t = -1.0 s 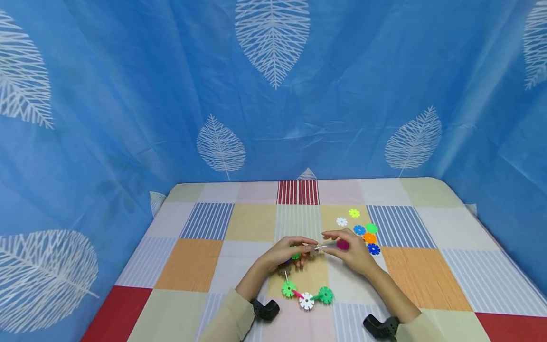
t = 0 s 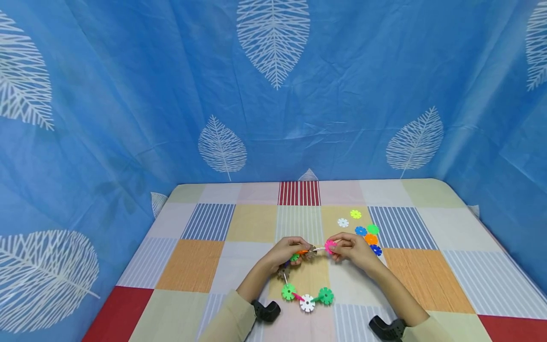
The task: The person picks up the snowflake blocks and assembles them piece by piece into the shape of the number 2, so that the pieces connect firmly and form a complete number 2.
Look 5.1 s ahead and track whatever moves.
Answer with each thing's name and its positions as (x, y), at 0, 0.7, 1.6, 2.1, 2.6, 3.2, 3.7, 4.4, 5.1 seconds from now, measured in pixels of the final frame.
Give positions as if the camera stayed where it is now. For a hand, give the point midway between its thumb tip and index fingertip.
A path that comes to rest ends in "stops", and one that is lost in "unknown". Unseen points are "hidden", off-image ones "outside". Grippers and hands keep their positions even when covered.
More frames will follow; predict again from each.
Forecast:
white snowflake block: (343, 222) (343, 222) (343, 222) (343, 222) (341, 228) (335, 240) (333, 244) (332, 246) (333, 249)
right hand: (331, 246) (331, 244) (329, 248) (331, 238) (343, 228) (335, 238) (334, 245) (334, 249) (345, 221)

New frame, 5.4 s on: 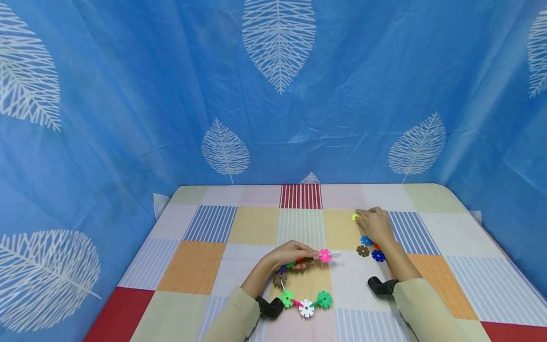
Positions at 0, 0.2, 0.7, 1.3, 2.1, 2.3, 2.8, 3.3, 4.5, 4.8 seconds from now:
multicolored snowflake block chain: (291, 265) (291, 265) (291, 264) (290, 266) (292, 260) (292, 258) (298, 237) (312, 218) (326, 232) (325, 232)
pink snowflake block: (325, 256) (325, 256) (324, 253) (324, 255) (326, 252) (324, 249) (332, 239) (330, 238) (308, 255) (308, 256)
white snowflake block: (335, 255) (335, 255) (334, 250) (333, 253) (334, 251) (333, 247) (340, 240) (334, 245) (302, 262) (302, 261)
yellow snowflake block: (356, 217) (359, 218) (346, 247) (342, 252) (343, 251) (342, 246) (349, 242) (337, 252) (296, 268) (296, 269)
white snowflake block: hidden hidden hidden hidden (316, 251) (315, 249) (322, 237) (325, 232) (312, 249) (313, 249)
left hand: (320, 258) (320, 258) (319, 255) (320, 257) (317, 246) (313, 249) (286, 249) (291, 238) (289, 252) (298, 264)
right hand: (360, 214) (360, 219) (347, 245) (343, 250) (343, 248) (344, 244) (354, 241) (344, 250) (361, 246) (367, 249)

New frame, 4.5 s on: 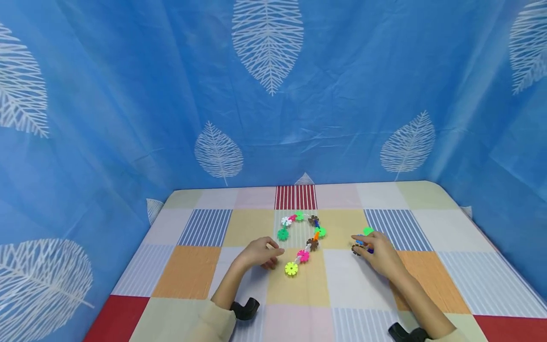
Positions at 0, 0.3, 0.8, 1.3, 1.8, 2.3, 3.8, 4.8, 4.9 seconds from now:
brown snowflake block: (357, 250) (357, 248) (341, 253) (303, 264) (301, 263) (302, 264) (302, 264) (301, 261) (301, 260)
light blue snowflake block: (360, 241) (360, 241) (360, 241) (360, 241) (360, 241) (360, 238) (310, 265) stops
green snowflake block: (368, 231) (368, 231) (368, 231) (368, 231) (368, 231) (368, 231) (368, 231) (344, 239) (332, 249)
left hand: (284, 253) (293, 265) (297, 269) (296, 266) (297, 267) (296, 266) (298, 266) (297, 263) (297, 261)
right hand: (356, 245) (361, 247) (345, 256) (308, 266) (305, 267) (360, 236) (312, 262) (349, 241) (338, 249)

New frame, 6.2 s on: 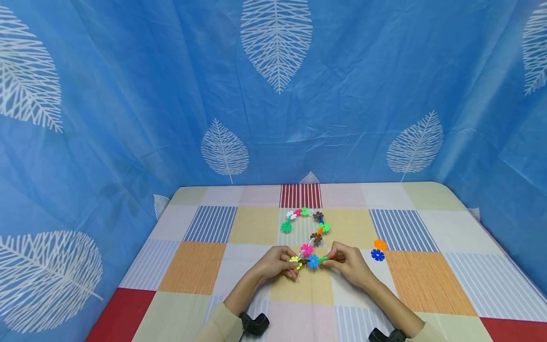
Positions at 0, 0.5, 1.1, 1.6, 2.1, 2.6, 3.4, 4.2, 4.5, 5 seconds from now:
dark blue snowflake block: (378, 255) (378, 255) (378, 255) (378, 255) (378, 255) (378, 255) (378, 255) (376, 255) (360, 250) (328, 260)
left hand: (301, 264) (301, 265) (301, 267) (302, 260) (317, 262) stops
right hand: (330, 264) (328, 265) (327, 268) (325, 259) (321, 262) (320, 264) (333, 254) (376, 256) (361, 251) (328, 256)

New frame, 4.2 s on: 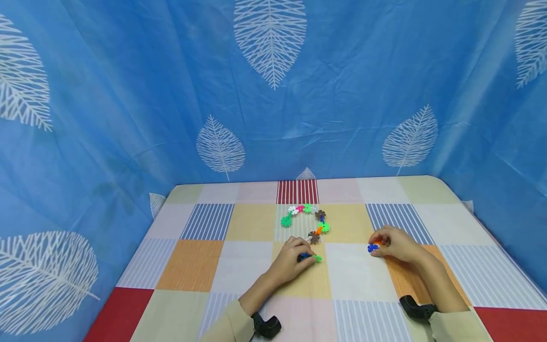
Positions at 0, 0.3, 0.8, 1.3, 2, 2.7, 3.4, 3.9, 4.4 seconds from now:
dark blue snowflake block: (373, 248) (357, 244) (326, 254) (323, 259) (321, 258) stops
orange snowflake block: (379, 239) (379, 239) (379, 239) (379, 239) (379, 239) (375, 238) (331, 253) stops
right hand: (373, 249) (358, 245) (326, 251) (324, 256) (321, 254) (375, 235) (337, 256) (338, 258) (333, 260)

